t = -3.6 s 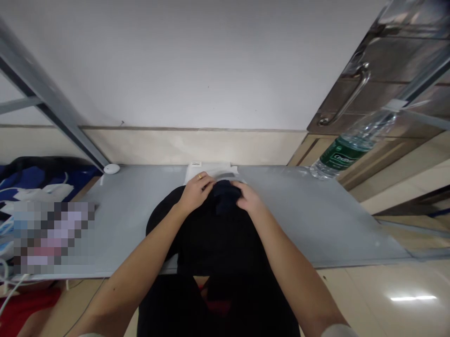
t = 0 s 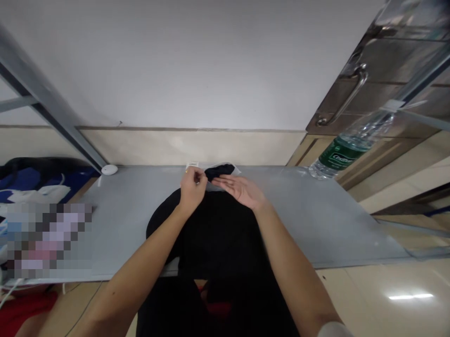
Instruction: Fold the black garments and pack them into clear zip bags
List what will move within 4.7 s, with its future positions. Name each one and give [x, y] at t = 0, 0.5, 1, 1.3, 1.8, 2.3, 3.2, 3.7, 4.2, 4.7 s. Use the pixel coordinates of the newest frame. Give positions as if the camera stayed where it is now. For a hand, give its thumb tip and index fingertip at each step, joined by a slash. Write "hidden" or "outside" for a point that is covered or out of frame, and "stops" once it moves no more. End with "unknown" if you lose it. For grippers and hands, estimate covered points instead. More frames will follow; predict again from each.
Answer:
dark navy folded garment: [219, 171] [214, 175] [219, 192] [217, 192] [216, 196] [216, 196] [220, 192] [212, 183] [205, 181] [203, 181]
clear zip bag: [219, 176] [214, 180] [218, 190] [216, 190] [216, 194] [214, 194] [220, 190] [214, 181] [207, 179] [203, 179]
left hand: [204, 176]/[204, 175] [193, 163]/[190, 163] [202, 176]/[200, 180] [200, 176]/[195, 182] [206, 174]/[206, 177] [209, 177]/[208, 184] [201, 172]/[197, 184] [189, 168]/[188, 178] [180, 162]/[179, 176] [181, 162]/[182, 176]
right hand: [230, 177]/[227, 173] [233, 174]/[234, 168] [247, 171]/[244, 176] [244, 172]/[241, 179] [231, 174]/[230, 173] [230, 176]/[230, 174] [249, 172]/[245, 181] [238, 173]/[238, 180] [227, 191]/[230, 187] [224, 188]/[222, 184]

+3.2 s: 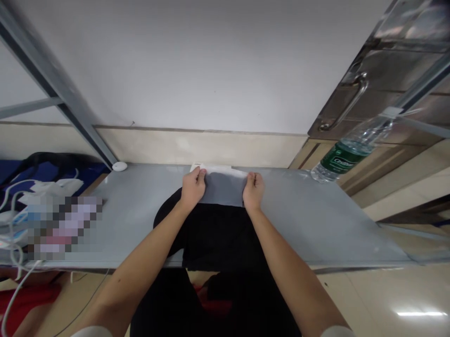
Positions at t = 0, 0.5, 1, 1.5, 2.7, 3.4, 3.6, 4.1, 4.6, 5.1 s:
dark navy folded garment: [224, 189] [217, 181] [210, 178] [208, 179] [220, 183] [216, 188] [215, 188] [214, 182] [210, 212] [214, 213]
clear zip bag: [224, 187] [218, 179] [212, 176] [208, 177] [220, 181] [216, 185] [215, 185] [214, 180] [210, 212] [214, 212]
left hand: [207, 169]/[202, 180] [196, 165]/[194, 175] [188, 160]/[186, 173] [189, 160]/[189, 172] [197, 164]/[196, 175] [206, 171]/[210, 175] [202, 169]/[205, 174] [190, 159]/[192, 165] [198, 185]/[198, 194] [215, 209]/[221, 196]
right hand: [252, 172]/[248, 180] [241, 172]/[241, 179] [230, 189]/[233, 185] [227, 187]/[226, 183] [247, 177]/[244, 176] [209, 168]/[207, 172] [213, 169]/[209, 174] [241, 175]/[238, 178] [250, 204]/[243, 208] [216, 209]/[216, 194]

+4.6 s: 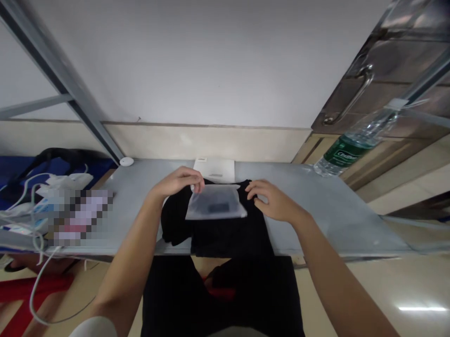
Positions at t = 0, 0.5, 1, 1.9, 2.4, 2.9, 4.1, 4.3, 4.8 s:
dark navy folded garment: [217, 202] [220, 204] [220, 204] [221, 204] [223, 195] hidden [265, 176] stops
clear zip bag: [217, 202] [220, 203] [220, 203] [221, 204] [223, 195] hidden [265, 175] stops
black garment: [229, 230] [229, 230] [229, 230] [229, 230] [229, 230] [229, 230] [226, 222] stops
left hand: [204, 177]/[205, 185] [220, 200]/[226, 188] [219, 202]/[222, 189] [200, 193]/[196, 183] [191, 188]/[189, 182] [195, 192]/[193, 184] [185, 188]/[181, 178] [173, 191]/[168, 196] [176, 189]/[171, 180]
right hand: [255, 195]/[248, 198] [221, 200]/[221, 186] [224, 201]/[226, 187] [236, 195]/[239, 181] [238, 191]/[240, 180] unknown

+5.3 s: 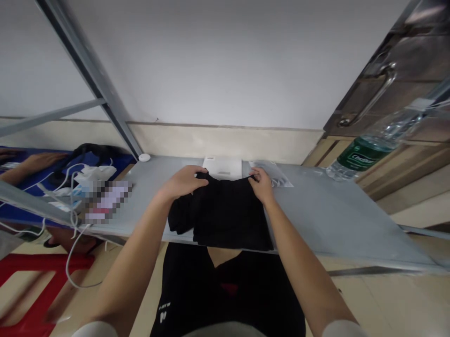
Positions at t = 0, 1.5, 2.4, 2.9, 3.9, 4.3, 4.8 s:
black garment: [231, 213] [230, 211] [230, 210] [245, 213] [244, 199] [242, 205] [244, 200]
left hand: [208, 182]/[208, 173] [198, 186]/[199, 183] [198, 202]/[200, 193] [234, 194]/[239, 189] [237, 197]/[230, 181] [237, 203]/[233, 181] [234, 196]/[239, 195]
right hand: [249, 178]/[250, 169] [256, 186]/[255, 183] [205, 225]/[210, 204] [264, 202]/[261, 198] [255, 198]/[260, 191] [249, 194]/[246, 192] [253, 200]/[250, 197]

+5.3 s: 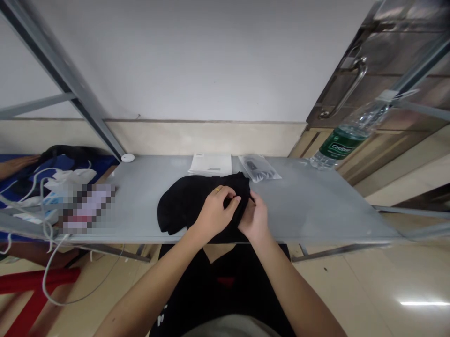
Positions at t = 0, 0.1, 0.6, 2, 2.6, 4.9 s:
black garment: [237, 198] [237, 197] [242, 178] [229, 175] [225, 178] [232, 174]
clear zip bag: [211, 164] [211, 164] [211, 164] [211, 156] [213, 155] [215, 155]
left hand: [236, 197]/[238, 199] [239, 203]/[242, 206] [207, 167]/[211, 165] [210, 169]/[217, 167] [213, 165]/[216, 165] [217, 169]/[225, 172]
right hand: [248, 188]/[233, 190] [246, 187]/[236, 190] [244, 172]/[240, 173] [231, 172]/[229, 171] [225, 178]/[225, 173] [231, 167]/[231, 164]

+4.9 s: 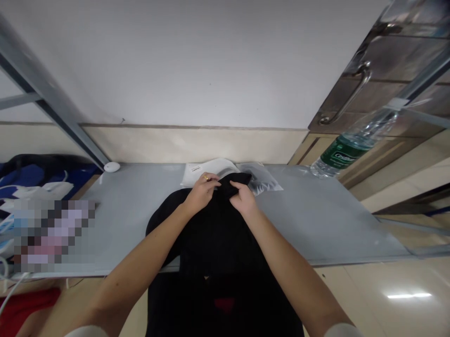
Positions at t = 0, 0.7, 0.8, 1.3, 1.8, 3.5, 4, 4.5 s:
black garment: [230, 187] [232, 181] [232, 179] [234, 173] [216, 167] [225, 188] [229, 188] [222, 189]
clear zip bag: [212, 170] [222, 169] [226, 170] [232, 173] [216, 171] [223, 186] [226, 185] [220, 186]
left hand: [213, 183]/[222, 186] [224, 186]/[228, 190] [226, 188]/[231, 192] [230, 192]/[236, 195] [197, 164]/[198, 163] [206, 171]/[206, 173] [205, 167]/[204, 169] [202, 170]/[203, 172]

